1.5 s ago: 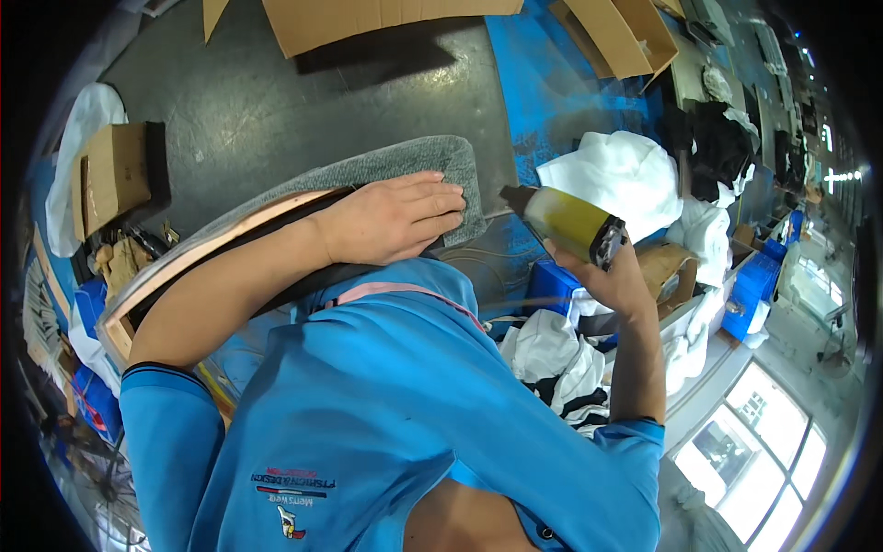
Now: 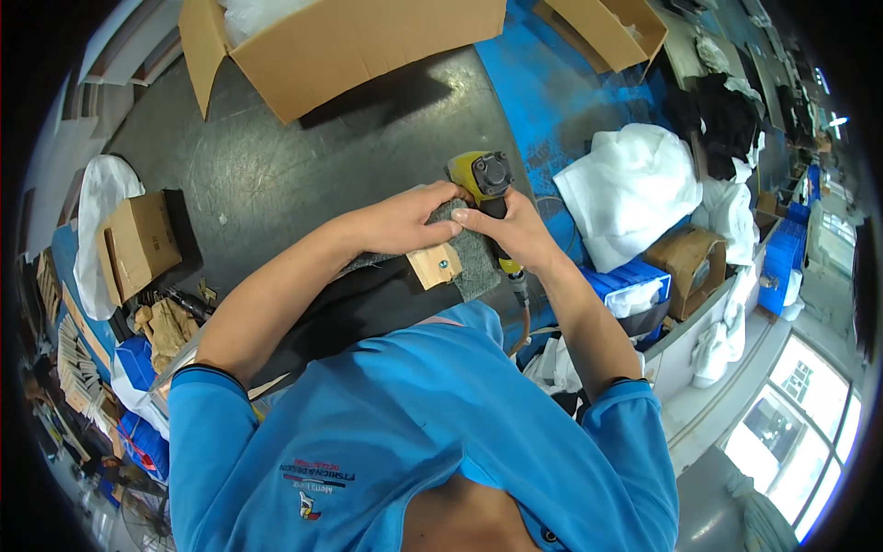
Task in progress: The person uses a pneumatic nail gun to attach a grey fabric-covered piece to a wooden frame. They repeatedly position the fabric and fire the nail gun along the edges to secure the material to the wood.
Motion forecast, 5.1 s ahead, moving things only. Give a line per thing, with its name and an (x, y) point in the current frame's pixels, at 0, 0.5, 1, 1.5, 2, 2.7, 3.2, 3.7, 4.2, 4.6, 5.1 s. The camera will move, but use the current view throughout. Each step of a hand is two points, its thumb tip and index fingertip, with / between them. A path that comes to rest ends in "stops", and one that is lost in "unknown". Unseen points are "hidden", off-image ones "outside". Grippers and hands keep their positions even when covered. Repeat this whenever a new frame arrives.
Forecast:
yellow pneumatic nail gun: (484, 184) (480, 176) (481, 164) (531, 255) (524, 246) (571, 185) (526, 248) (545, 234) (538, 262) (531, 273) (570, 259)
wooden frame covered in grey fabric: (345, 293) (338, 290) (346, 292) (355, 298) (340, 286) (318, 286) (320, 302) (310, 310) (311, 311) (306, 312) (308, 302)
left hand: (461, 235)/(465, 208) (461, 228)/(465, 195) (463, 223)/(464, 203) (466, 236)/(468, 185) (463, 240)/(471, 188) (511, 292)/(521, 244) (453, 302)/(466, 267) (470, 310)/(489, 280) (456, 308)/(473, 281) (451, 317)/(454, 309) (405, 330)/(396, 304)
right hand: (458, 217)/(460, 193) (453, 209)/(451, 180) (455, 196)/(458, 177) (514, 288)/(511, 235) (502, 296)/(508, 244) (555, 222)/(556, 197) (535, 275)/(490, 214) (543, 273)/(521, 224) (554, 292)/(508, 243) (550, 305)/(513, 260) (551, 300)/(550, 279)

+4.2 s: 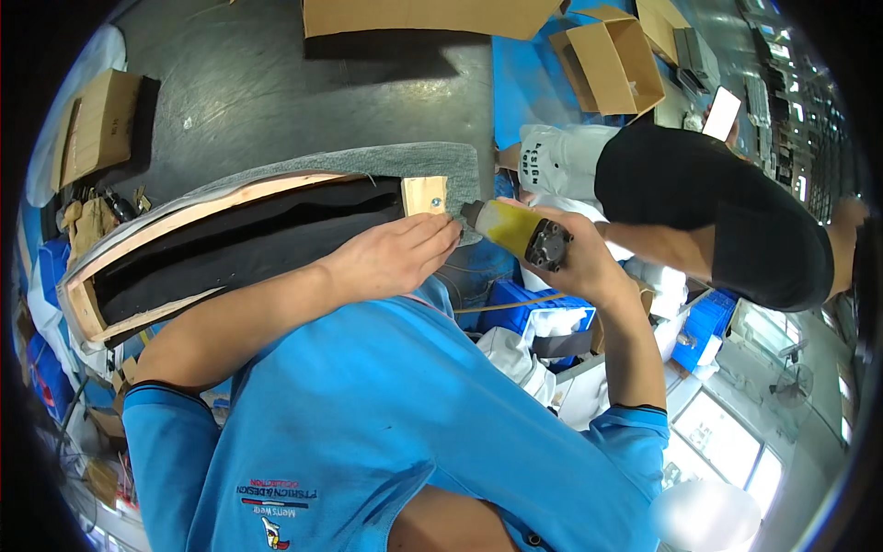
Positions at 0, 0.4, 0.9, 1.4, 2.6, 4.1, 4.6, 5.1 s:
yellow pneumatic nail gun: (520, 233) (510, 242) (555, 235) (395, 255) (288, 210) (133, 297) (229, 239) (101, 344)
wooden frame covered in grey fabric: (262, 228) (256, 227) (259, 219) (242, 231) (223, 250) (186, 284) (209, 273) (184, 293)
left hand: (424, 260)/(449, 236) (417, 267)/(424, 259) (364, 270)/(366, 237) (174, 282)/(167, 283) (100, 334)/(106, 329) (116, 291)/(133, 262) (107, 303)/(117, 272) (120, 307)/(124, 267)
right hand: (531, 264)/(505, 201) (525, 275)/(502, 221) (535, 265)/(533, 248) (382, 300)/(399, 257) (280, 264)/(285, 188) (123, 314)/(111, 311) (272, 261)/(285, 188) (131, 358)/(143, 353)

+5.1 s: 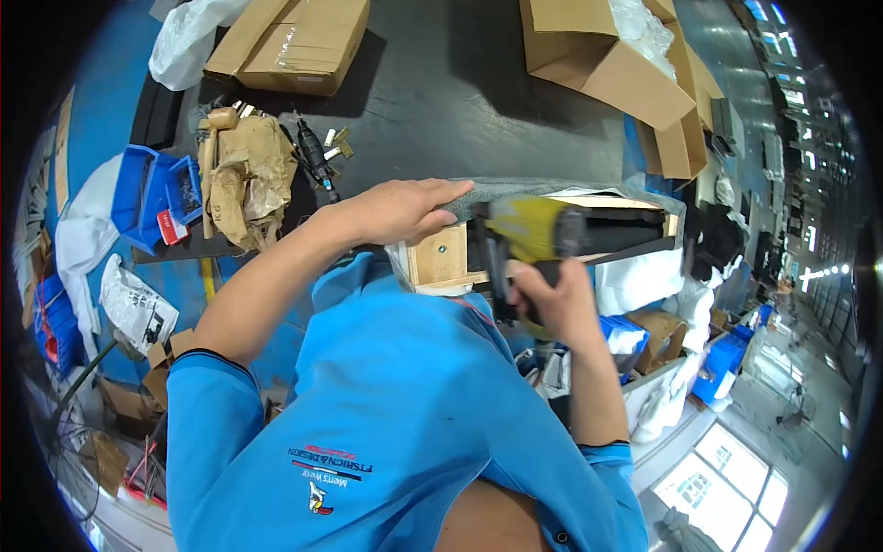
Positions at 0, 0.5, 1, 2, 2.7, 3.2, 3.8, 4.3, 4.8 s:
yellow pneumatic nail gun: (531, 235) (493, 242) (465, 243) (585, 231) (573, 230) (564, 278) (497, 293) (494, 286) (484, 293)
wooden frame covered in grey fabric: (586, 228) (559, 223) (539, 222) (535, 223) (521, 221) (545, 218) (541, 226) stops
left hand: (446, 220)/(467, 184) (429, 198)/(446, 185) (407, 224)/(431, 175) (432, 303)/(440, 291) (443, 282)/(437, 276) (463, 258)/(453, 248) (454, 242)/(459, 225) (414, 270)/(402, 255) (414, 250)/(406, 241)
right hand: (516, 268)/(518, 268) (478, 280)/(483, 278) (461, 285)/(464, 277) (562, 258)/(563, 252) (553, 247)/(550, 231) (542, 296)/(547, 280) (489, 316)/(492, 294) (486, 309)/(488, 299) (478, 317)/(480, 297)

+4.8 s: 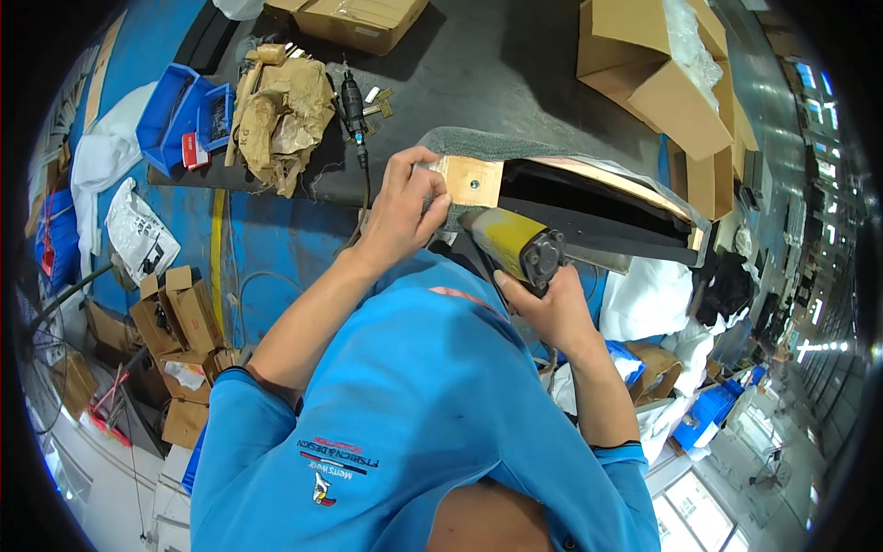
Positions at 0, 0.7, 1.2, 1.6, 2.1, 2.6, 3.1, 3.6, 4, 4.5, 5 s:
yellow pneumatic nail gun: (513, 246) (590, 216) (460, 87) (423, 108) (446, 90) (506, 126) (510, 142) (557, 147) (534, 178) (542, 159) (531, 184)
wooden frame covered in grey fabric: (579, 197) (553, 184) (550, 185) (544, 191) (539, 190) (545, 186) (550, 196) (536, 197) (535, 214) (553, 215) (543, 221)
left hand: (444, 198)/(437, 185) (448, 178)/(422, 144) (400, 134)/(417, 134) (420, 137)/(439, 132) (443, 139)/(439, 130) (462, 155)/(443, 110) (471, 166)/(441, 108) (455, 221)/(425, 170) (437, 224)/(414, 178) (434, 221)/(416, 179) (437, 215)/(430, 172)
right hand: (498, 278)/(503, 260) (564, 251)/(569, 243) (477, 134)/(469, 103) (440, 149)/(421, 129) (457, 116)/(471, 113) (548, 143)/(471, 109) (550, 151)/(470, 121) (566, 183)/(546, 143) (567, 218)/(560, 155) (470, 210)/(453, 205) (545, 211)/(533, 149)

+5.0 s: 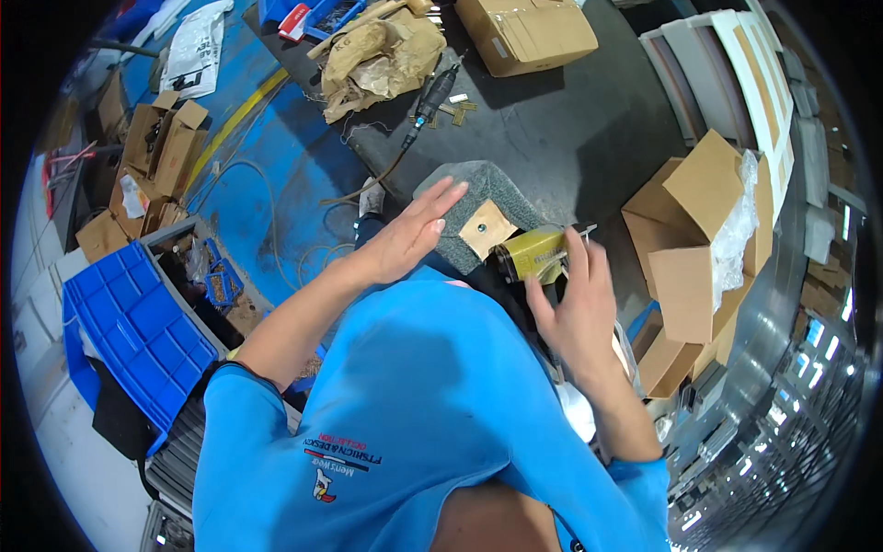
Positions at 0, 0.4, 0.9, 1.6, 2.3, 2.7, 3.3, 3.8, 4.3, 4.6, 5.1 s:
yellow pneumatic nail gun: (531, 258) (582, 270) (499, 269) (545, 261) (516, 254) (541, 306) (610, 416) (599, 408) (601, 416) (608, 419) (618, 425)
wooden frame covered in grey fabric: (517, 294) (535, 273) (542, 267) (513, 283) (552, 258) (528, 255) (576, 320) (593, 348) (596, 351) (601, 350) (611, 369)
left hand: (439, 226)/(460, 188) (445, 230)/(478, 198) (452, 236)/(487, 203) (477, 180)/(494, 149) (467, 245)/(491, 160) (441, 243)/(477, 163) (590, 293)/(587, 280) (604, 313)/(604, 304) (624, 323)/(611, 324) (618, 345)/(607, 347) (610, 367)/(620, 380)
right hand: (527, 287)/(556, 232) (549, 300)/(583, 260) (484, 302)/(493, 278) (515, 278)/(529, 261) (497, 277)/(507, 259) (503, 312)/(522, 295) (606, 404)/(599, 404) (597, 406)/(595, 400) (600, 412)/(593, 409) (608, 412)/(596, 410) (614, 419)/(605, 417)

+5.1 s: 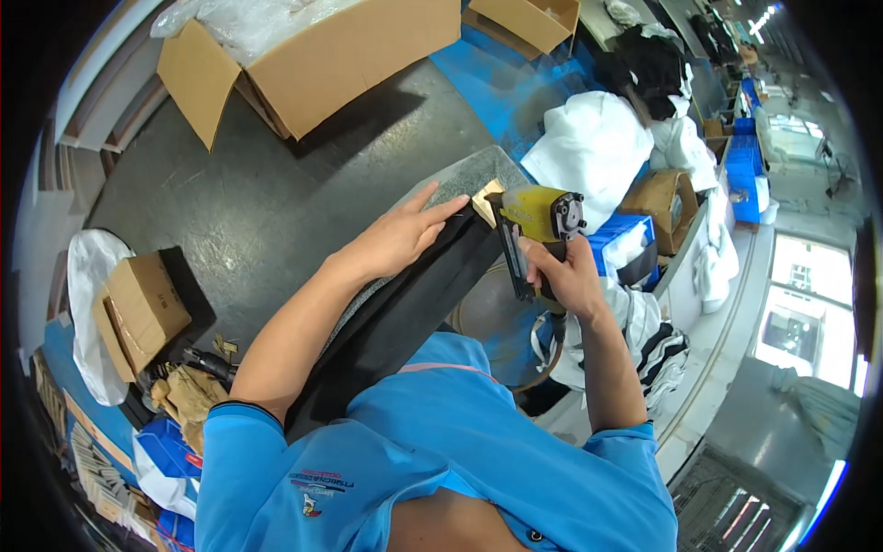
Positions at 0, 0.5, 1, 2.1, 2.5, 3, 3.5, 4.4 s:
yellow pneumatic nail gun: (539, 217) (502, 206) (479, 241) (558, 162) (551, 170) (524, 148) (502, 191) (491, 202)
wooden frame covered in grey fabric: (400, 297) (397, 304) (379, 325) (429, 238) (444, 233) (445, 248) (432, 263) (419, 289)
left hand: (435, 228)/(464, 199) (434, 234)/(458, 221) (398, 283)/(421, 262) (426, 150)/(434, 154) (456, 175)/(464, 143) (458, 186)/(469, 162) (459, 207)/(456, 138) (424, 236)/(428, 193)
right hand: (517, 241)/(516, 244) (495, 243)/(496, 238) (475, 276)/(476, 269) (542, 184)/(539, 186) (534, 189)/(537, 193) (516, 179)/(515, 183) (498, 224)/(503, 225) (487, 237)/(489, 233)

